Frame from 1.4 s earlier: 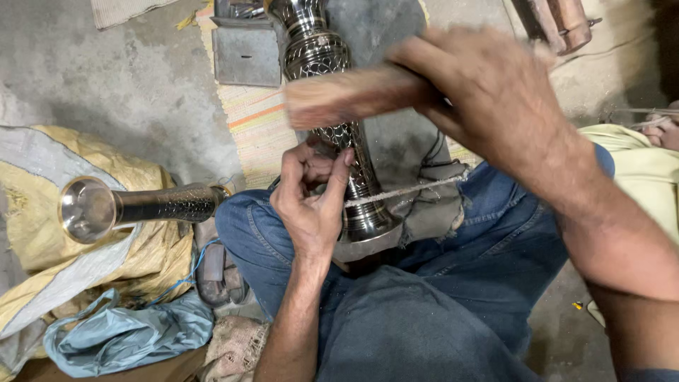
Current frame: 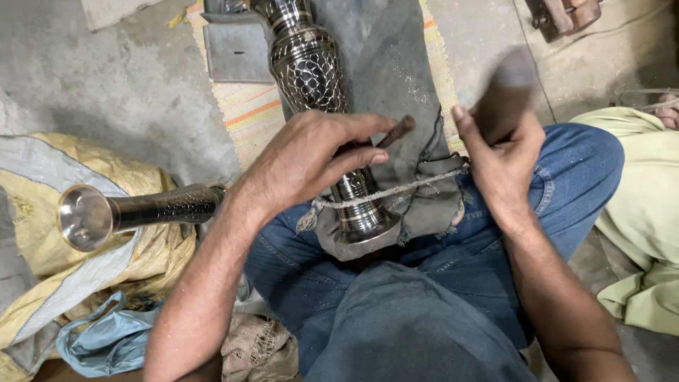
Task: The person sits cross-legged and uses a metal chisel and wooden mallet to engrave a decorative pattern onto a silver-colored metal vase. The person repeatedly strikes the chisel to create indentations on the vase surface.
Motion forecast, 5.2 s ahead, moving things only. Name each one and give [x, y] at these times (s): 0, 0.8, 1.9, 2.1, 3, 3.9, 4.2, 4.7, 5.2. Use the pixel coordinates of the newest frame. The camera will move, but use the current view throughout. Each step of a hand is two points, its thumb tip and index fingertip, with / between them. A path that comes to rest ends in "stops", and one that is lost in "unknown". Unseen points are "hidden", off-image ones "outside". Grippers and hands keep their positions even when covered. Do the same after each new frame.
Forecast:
wooden block mallet: [503, 104] [452, 111] [293, 120] [293, 115] [364, 69] [440, 94] [486, 97] [528, 121] [456, 106]
metal chisel: [386, 140] [370, 141] hidden hidden [328, 142] [374, 130] [379, 137] [396, 154] [376, 135]
left hand: [384, 164]/[393, 128] [373, 160]/[373, 121] [334, 159]/[324, 166] [333, 154]/[321, 166] [347, 149]/[320, 137] [380, 149]/[370, 111] [379, 161]/[384, 122] [387, 172]/[404, 135] [374, 160]/[377, 122]
right hand: [455, 113]/[478, 111] [457, 107]/[471, 93] [336, 73]/[319, 58] [323, 56]/[318, 39] [404, 73]/[402, 30] [455, 107]/[461, 86] [463, 114]/[489, 102] [488, 121]/[506, 111] [474, 102]/[472, 96]

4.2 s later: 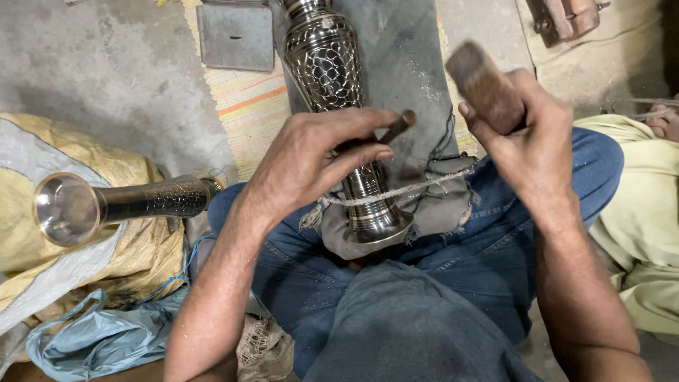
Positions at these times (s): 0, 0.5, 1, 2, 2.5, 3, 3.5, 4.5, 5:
wooden block mallet: [492, 98] [532, 123] [465, 105] [362, 53] [404, 49] [444, 46] [485, 43] [541, 100] [442, 80]
metal chisel: [390, 133] [406, 151] [385, 131] [341, 130] [327, 135] [337, 128] [386, 113] [401, 144] [357, 127]
left hand: [389, 158]/[395, 118] [397, 169]/[416, 132] [383, 156]/[386, 117] [353, 141]/[336, 121] [344, 139]/[322, 136] [349, 138]/[330, 125] [385, 134]/[382, 103] [391, 167]/[411, 130] [361, 142]/[359, 105]
right hand: [469, 113]/[495, 103] [492, 121]/[511, 112] [483, 102]/[481, 96] [422, 53]/[425, 22] unknown

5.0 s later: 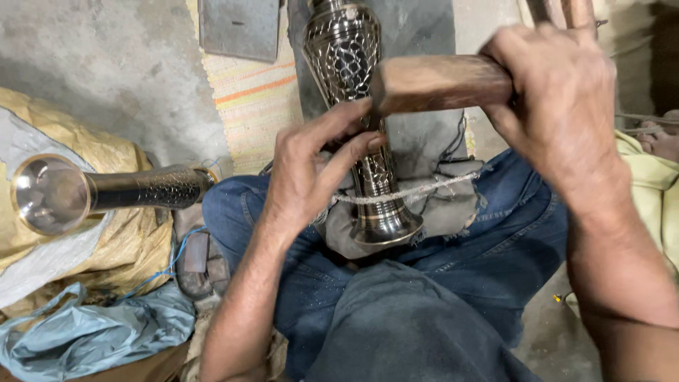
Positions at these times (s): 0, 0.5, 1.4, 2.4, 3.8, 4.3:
wooden block mallet: [454, 83] [435, 149] [411, 233] [424, 10] [473, 83] [420, 60]
metal chisel: [366, 124] [337, 123] [296, 151] [341, 112] [405, 116] [346, 109]
left hand: [370, 140]/[369, 102] [356, 137]/[339, 111] [307, 152]/[297, 140] [359, 126]/[333, 101] [406, 135]/[404, 101] [362, 126]/[347, 92]

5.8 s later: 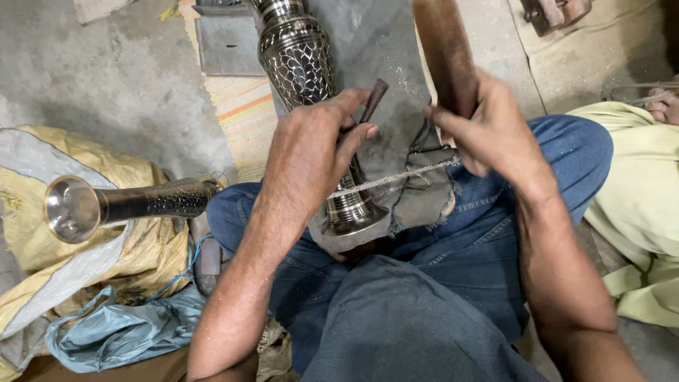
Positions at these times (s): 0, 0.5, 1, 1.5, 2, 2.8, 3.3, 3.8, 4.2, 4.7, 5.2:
wooden block mallet: [450, 69] [451, 128] [477, 124] [395, 61] [370, 60] [385, 68] [446, 116] [502, 129] [446, 99] [374, 66] [338, 48]
metal chisel: [369, 110] [386, 119] [379, 112] [345, 109] [332, 116] [335, 122] [380, 116] [396, 142] [346, 118] [336, 122] [328, 135]
left hand: [377, 129]/[367, 94] [385, 145]/[387, 108] [387, 134]/[391, 97] [355, 128]/[337, 99] [343, 136]/[324, 109] [350, 138]/[332, 110] [379, 141]/[374, 108] [390, 159]/[401, 127] [355, 139]/[343, 102] [348, 138]/[330, 109] [342, 146]/[320, 127]
right hand: [437, 119]/[448, 107] [446, 165]/[458, 139] [469, 161]/[491, 143] [430, 84]/[434, 47] [413, 66]/[412, 32] [428, 75]/[416, 35] [446, 151]/[455, 129] [466, 148]/[487, 138] [453, 122]/[455, 89] [403, 57]/[414, 31] [387, 70]/[379, 36]

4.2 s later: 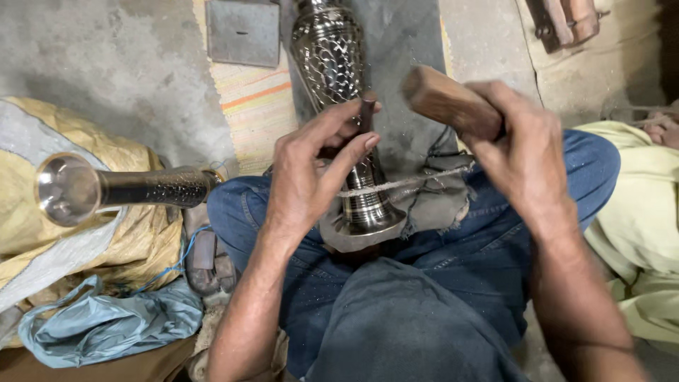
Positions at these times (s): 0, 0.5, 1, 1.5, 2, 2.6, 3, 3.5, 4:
wooden block mallet: [462, 106] [398, 67] [365, 46] [460, 108] [527, 118] [482, 108] [472, 38] [369, 73] [377, 49]
metal chisel: [365, 117] [353, 120] [344, 132] [391, 130] [416, 148] [370, 124] [372, 122] [341, 135] [341, 137]
left hand: [373, 139]/[363, 101] [365, 137]/[347, 107] [357, 145]/[335, 125] [395, 153]/[392, 117] [403, 173]/[416, 141] [371, 148]/[367, 109] [375, 146]/[367, 108] [353, 146]/[341, 123] [355, 152]/[342, 124]
right hand: [466, 129]/[472, 97] [428, 61]/[443, 36] [412, 73]/[408, 38] [466, 128]/[476, 107] [485, 119]/[499, 120] [480, 121]/[484, 89] [447, 85]/[468, 50] [401, 61]/[398, 37] [420, 73]/[411, 23]

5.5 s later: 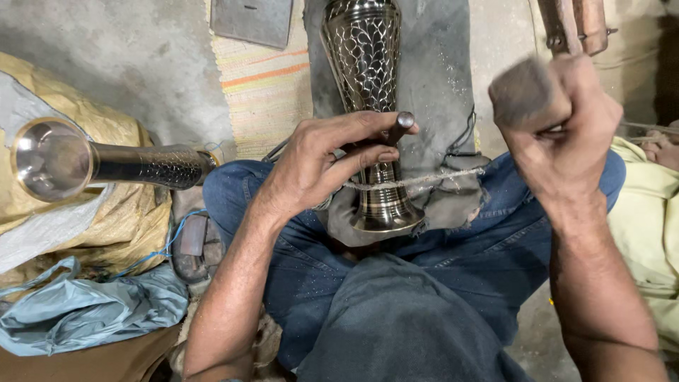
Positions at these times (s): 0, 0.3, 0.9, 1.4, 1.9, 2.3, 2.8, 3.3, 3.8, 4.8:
wooden block mallet: [534, 98] [496, 89] [388, 31] [380, 72] [501, 82] [558, 119] [520, 123] [494, 111] [412, 42] hidden
metal chisel: [395, 132] [399, 134] [356, 126] [356, 142] [401, 132] [421, 163] [382, 129] [397, 143] [370, 126] [328, 186]
left hand: [384, 157]/[393, 121] [383, 155]/[392, 124] [366, 144]/[357, 113] [362, 145]/[350, 129] [388, 158]/[392, 122] [398, 180]/[424, 150] [380, 153]/[392, 124] [388, 163]/[397, 134] [375, 150]/[373, 122] [331, 183]/[328, 170]
right hand: [513, 105]/[530, 99] [507, 105]/[521, 90] [444, 66]/[438, 35] [424, 47]/[423, 25] [507, 101]/[523, 67] [517, 114]/[531, 103] [520, 102]/[546, 92] [528, 101]/[533, 78] [455, 70]/[466, 35] unknown

